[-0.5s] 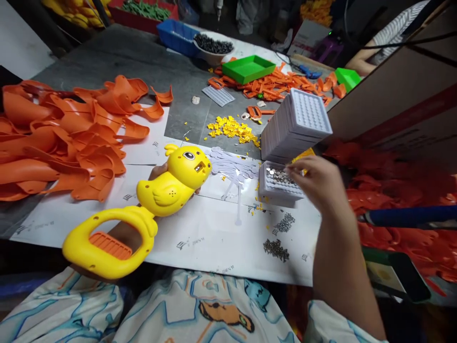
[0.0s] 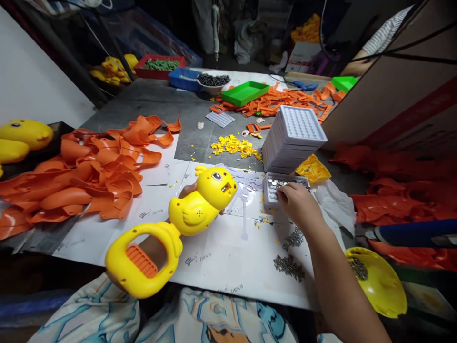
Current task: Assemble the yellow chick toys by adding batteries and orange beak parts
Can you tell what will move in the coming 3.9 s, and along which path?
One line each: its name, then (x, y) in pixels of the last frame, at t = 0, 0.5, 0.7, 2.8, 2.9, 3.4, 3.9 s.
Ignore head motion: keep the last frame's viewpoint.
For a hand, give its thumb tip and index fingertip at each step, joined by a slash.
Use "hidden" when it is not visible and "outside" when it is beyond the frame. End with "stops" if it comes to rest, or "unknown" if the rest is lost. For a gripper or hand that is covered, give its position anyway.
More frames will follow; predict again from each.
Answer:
yellow chick toy with ring handle: hidden hidden (206, 229) (176, 204) (181, 204) (205, 228) (206, 220)
small yellow battery cover: hidden hidden hidden hidden hidden (231, 195) (226, 185)
right hand: (281, 192)/(277, 195) (246, 205)/(245, 209) (244, 208)/(242, 212) (247, 155)/(247, 153) (243, 153)/(245, 147) (231, 203)/(235, 205) (226, 209)/(224, 190)

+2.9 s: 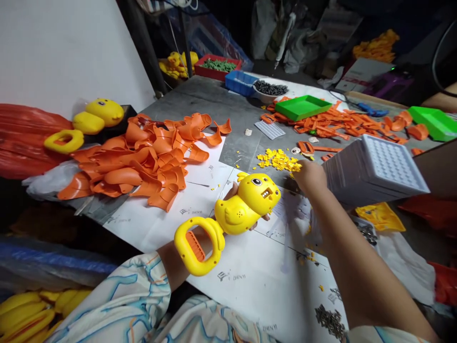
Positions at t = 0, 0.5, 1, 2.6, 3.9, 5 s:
yellow chick toy with ring handle: (233, 215) (256, 251) (258, 243) (228, 214) (257, 259) (249, 250)
orange beak piece: hidden hidden hidden hidden (310, 224) (291, 202)
small yellow battery cover: hidden (292, 224) (287, 210) hidden hidden hidden
left hand: (241, 183)/(265, 196) (259, 212)/(283, 220) (260, 206)/(283, 212) (236, 177)/(255, 178) (265, 214)/(287, 231) (247, 198)/(282, 211)
right hand: (295, 173)/(296, 166) (290, 233)/(295, 238) (280, 237)/(286, 217) (297, 231)/(302, 219) (326, 230)/(307, 205) (354, 216)/(349, 213)

